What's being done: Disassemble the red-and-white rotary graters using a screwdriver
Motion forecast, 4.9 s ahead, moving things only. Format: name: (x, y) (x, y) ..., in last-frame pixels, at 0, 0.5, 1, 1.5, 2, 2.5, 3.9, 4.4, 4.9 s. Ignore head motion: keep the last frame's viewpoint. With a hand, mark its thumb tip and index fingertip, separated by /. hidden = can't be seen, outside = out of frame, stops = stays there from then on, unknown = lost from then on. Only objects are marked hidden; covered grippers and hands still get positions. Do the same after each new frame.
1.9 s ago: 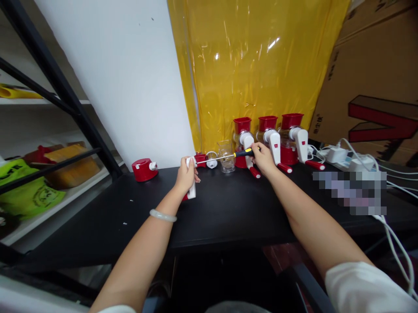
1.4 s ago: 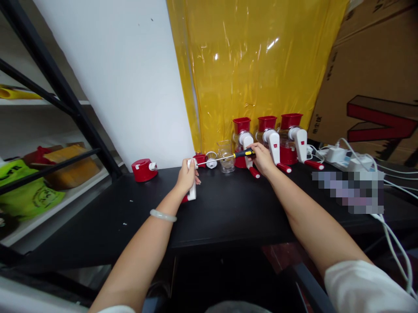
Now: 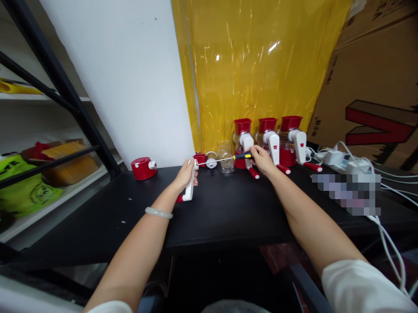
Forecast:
left hand: (195, 158)/(195, 165) (191, 158)/(194, 166) (200, 163)/(199, 162) (197, 160)/(197, 165) (198, 162)/(198, 164) (197, 163)/(197, 161) (200, 165)/(200, 161) (199, 163)/(198, 163) (198, 162)/(197, 164)
right hand: (249, 147)/(248, 153) (245, 151)/(244, 153) (250, 149)/(252, 161) (253, 148)/(252, 161) (252, 150)/(253, 160) (253, 155)/(251, 164) (251, 158)/(251, 166) (250, 155)/(250, 165) (251, 151)/(252, 163)

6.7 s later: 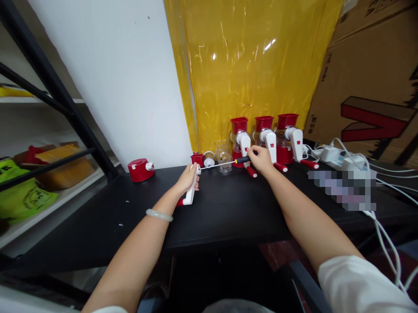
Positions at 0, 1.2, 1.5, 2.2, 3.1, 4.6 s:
white crank handle with red grip: (192, 185) (190, 179) (190, 182) (191, 184) (193, 180) (190, 176)
left hand: (197, 163)/(197, 170) (196, 162)/(196, 163) (197, 162)/(197, 165) (197, 161)/(197, 167) (200, 166)/(200, 164) (196, 164)/(196, 160)

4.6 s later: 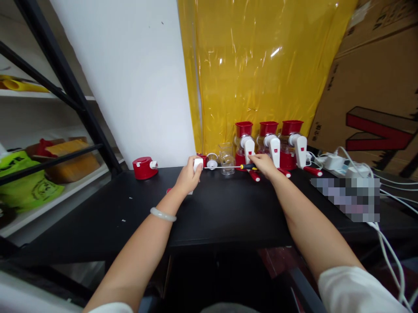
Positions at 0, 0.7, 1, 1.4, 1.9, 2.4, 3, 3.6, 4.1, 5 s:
white crank handle with red grip: (194, 176) (192, 176) (192, 177) (191, 182) (193, 175) (191, 176) (191, 181) (193, 186) (193, 185) (191, 179)
left hand: (201, 165)/(200, 160) (198, 163)/(198, 160) (196, 161)/(197, 160) (198, 161)/(198, 164) (201, 167)/(200, 161) (197, 164)/(197, 161) (196, 161)/(197, 164) (198, 163)/(199, 169) (197, 161)/(197, 167) (196, 159)/(197, 161)
right hand: (248, 156)/(249, 165) (252, 156)/(251, 164) (251, 157)/(251, 163) (250, 157)/(250, 164) (248, 161)/(250, 169) (250, 155)/(252, 167) (253, 153)/(252, 164) (253, 154)/(254, 163) (250, 153)/(252, 156) (254, 150)/(252, 162)

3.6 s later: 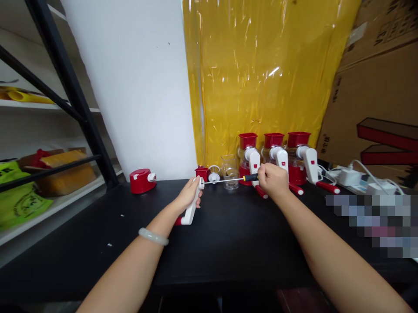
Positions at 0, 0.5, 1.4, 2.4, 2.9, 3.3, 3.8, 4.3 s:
white crank handle with red grip: (193, 203) (193, 201) (191, 194) (193, 200) (192, 192) (191, 193) (192, 196) (194, 201)
left hand: (200, 176)/(201, 183) (198, 174)/(199, 180) (198, 172)/(198, 174) (202, 174)/(201, 180) (199, 173)/(199, 173) (198, 172)/(198, 174) (199, 173)/(199, 176) (200, 174)/(201, 181)
right hand: (261, 167)/(262, 178) (257, 166)/(259, 169) (261, 163)/(259, 176) (259, 164)/(260, 172) (255, 166)/(258, 181) (259, 164)/(258, 177) (260, 164)/(262, 172) (260, 164)/(263, 170)

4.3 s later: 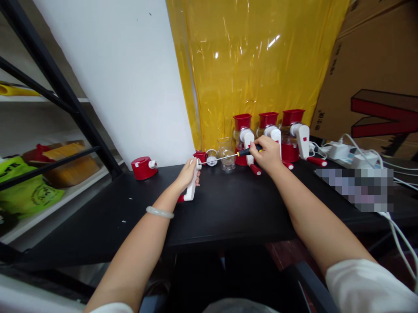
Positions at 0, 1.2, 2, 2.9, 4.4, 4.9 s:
white crank handle with red grip: (193, 182) (189, 174) (192, 180) (189, 175) (190, 182) (189, 176)
left hand: (197, 158)/(198, 164) (192, 155)/(193, 156) (196, 157)/(197, 162) (195, 158)/(195, 158) (196, 158)/(197, 165) (195, 158)/(195, 160)
right hand: (252, 144)/(254, 150) (248, 148)/(249, 159) (249, 145)/(253, 151) (247, 152)/(249, 161) (247, 151)/(250, 157) (243, 151)/(248, 161)

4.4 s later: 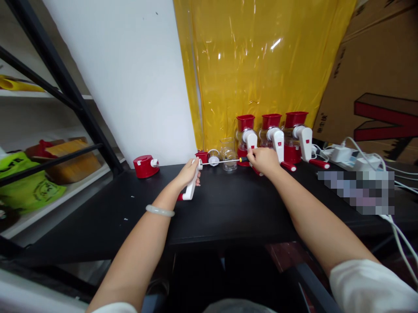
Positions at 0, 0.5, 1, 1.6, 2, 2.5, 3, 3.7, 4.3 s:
right hand: (250, 151)/(252, 158) (246, 152)/(250, 162) (249, 151)/(250, 165) (251, 148)/(254, 159) (253, 147)/(255, 155) (258, 141)/(256, 149) (262, 136)/(256, 149) (250, 143)/(255, 148) (252, 143)/(255, 142)

